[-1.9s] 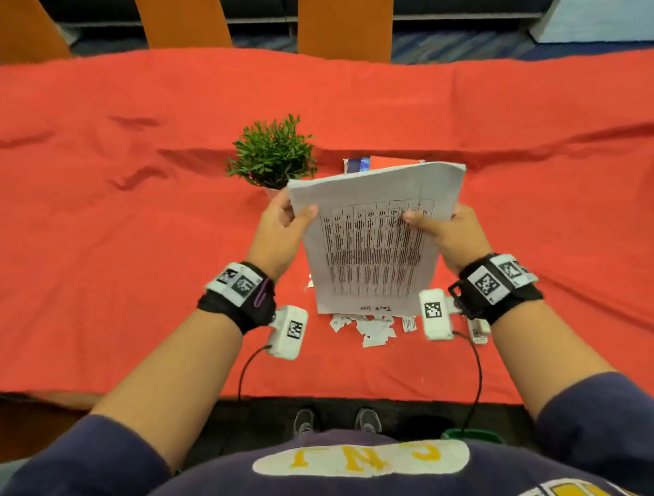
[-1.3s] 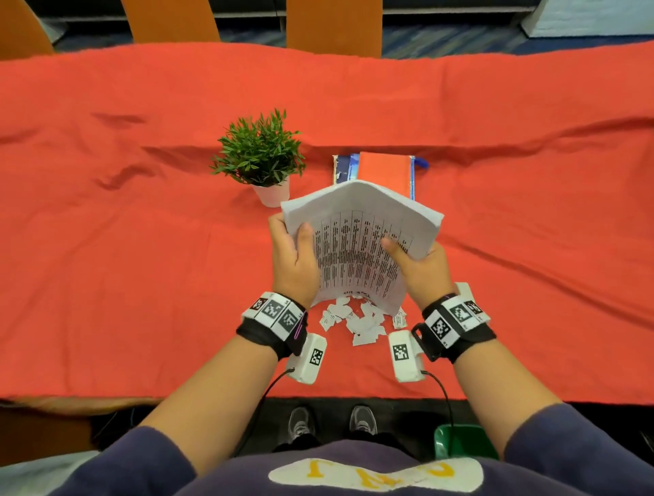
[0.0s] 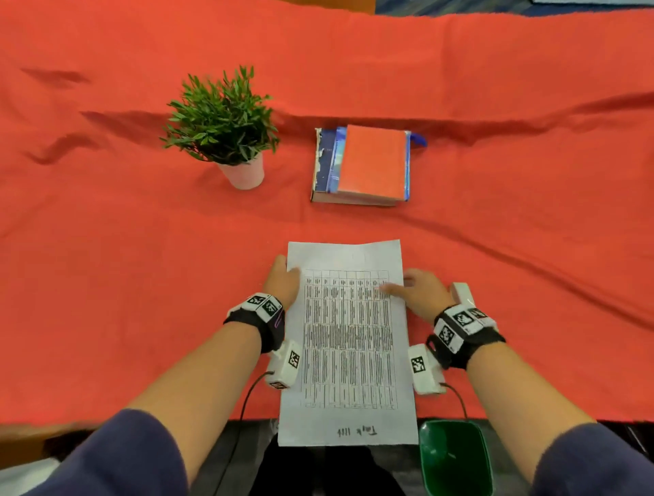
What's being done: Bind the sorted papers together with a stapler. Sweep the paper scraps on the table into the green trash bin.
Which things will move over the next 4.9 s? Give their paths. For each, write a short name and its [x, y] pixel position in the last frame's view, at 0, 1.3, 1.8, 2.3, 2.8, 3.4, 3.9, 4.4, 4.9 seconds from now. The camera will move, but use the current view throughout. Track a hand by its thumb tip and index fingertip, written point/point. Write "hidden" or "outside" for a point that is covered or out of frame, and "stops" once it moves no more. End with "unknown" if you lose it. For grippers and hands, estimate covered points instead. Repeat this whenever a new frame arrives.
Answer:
stack of printed papers: [347, 343] [355, 351] [356, 348] [356, 348] [356, 348] [346, 349] [181, 301] [180, 298] [176, 288]
light gray stapler: [463, 297] [299, 217] [299, 219] [293, 222] [296, 222] [312, 202] [443, 274] [447, 286] [451, 286]
left hand: [295, 268]/[296, 268] [293, 267]/[292, 271] [292, 268]/[292, 272] [293, 268]/[292, 271] [300, 307]/[300, 296] [286, 337]/[296, 332] [123, 306]/[132, 303] [122, 303]/[117, 299] unknown
right hand: [379, 285]/[385, 279] [289, 207]/[296, 207] [291, 196]/[296, 205] [286, 196]/[296, 212] [285, 195]/[295, 208] [295, 175]/[306, 183] [433, 263]/[442, 262] [450, 267]/[474, 272] unknown

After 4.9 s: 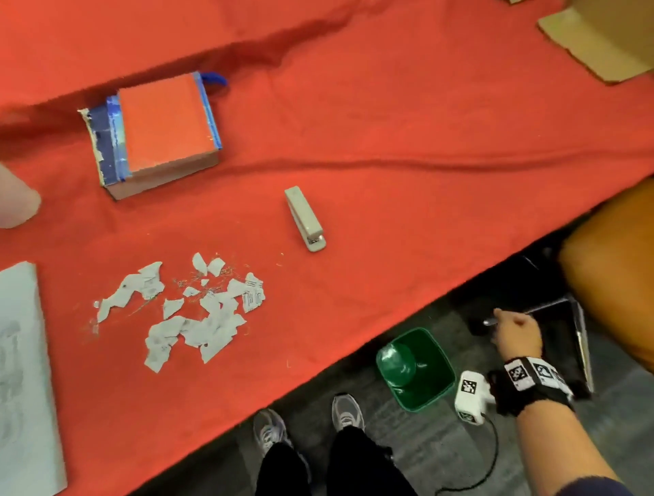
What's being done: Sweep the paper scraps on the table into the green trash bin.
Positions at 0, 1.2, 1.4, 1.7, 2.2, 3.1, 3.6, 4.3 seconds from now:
green trash bin: [415, 369] hidden hidden [295, 420] [293, 419] [295, 421] [302, 420] [313, 419]
white paper scraps: [189, 307] [189, 307] [189, 307] [189, 307] [194, 303] [204, 302] [181, 302] [188, 294]

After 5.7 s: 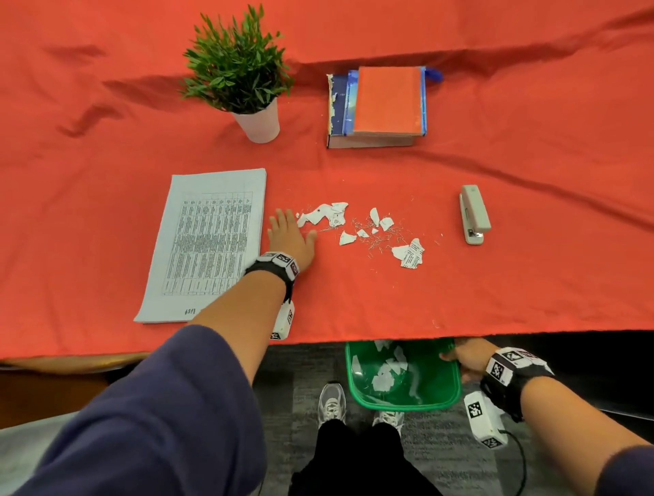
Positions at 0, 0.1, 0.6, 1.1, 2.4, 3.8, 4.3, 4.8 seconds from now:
green trash bin: [403, 373] [403, 373] [401, 372] [405, 375] [405, 374] [418, 378] [417, 380] [412, 377]
white paper scraps: [363, 231] [368, 232] [378, 240] [379, 239] [389, 239] stops
left hand: [311, 231]/[286, 211] [330, 245]/[308, 218] [332, 233]/[338, 230] [332, 225]/[321, 201] [415, 325]/[406, 284] [423, 358]/[439, 336] [431, 354]/[442, 352] [361, 217]/[350, 193]

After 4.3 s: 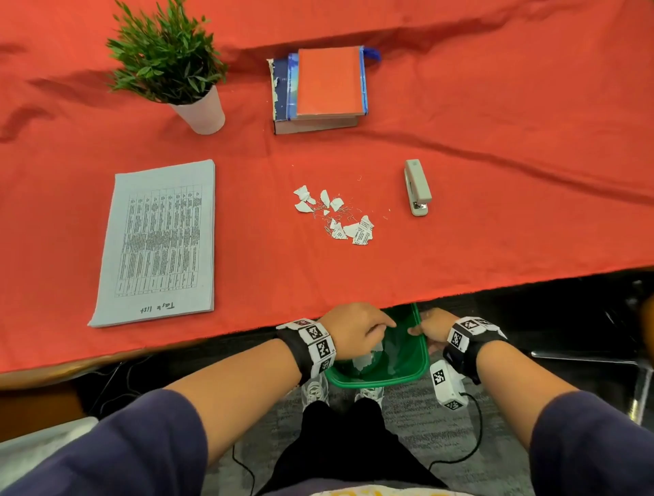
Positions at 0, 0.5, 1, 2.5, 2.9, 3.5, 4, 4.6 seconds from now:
white paper scraps: [336, 216] [341, 218] [374, 253] [371, 247] [394, 290] [372, 343] stops
left hand: [382, 322]/[395, 319] [312, 200]/[300, 178] [368, 312]/[382, 286] [361, 216]/[345, 188] [388, 306]/[396, 268] [376, 199]/[374, 189] [392, 240]/[393, 205] [370, 253]/[361, 217]
right hand: [408, 334]/[412, 333] [410, 329]/[417, 332] [411, 325]/[422, 327] [416, 333]/[417, 332] [416, 335]/[419, 335] [421, 332]/[421, 331] [425, 332]/[426, 332] [428, 335]/[427, 334]

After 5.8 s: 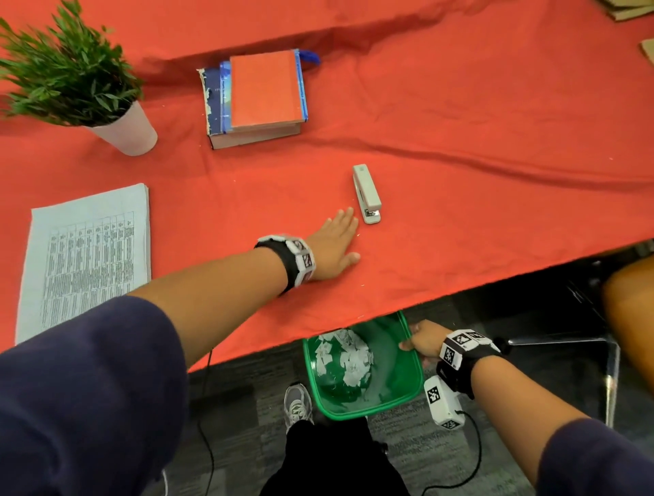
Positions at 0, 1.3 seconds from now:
left hand: [356, 253]/[354, 217] [364, 300]/[362, 262]

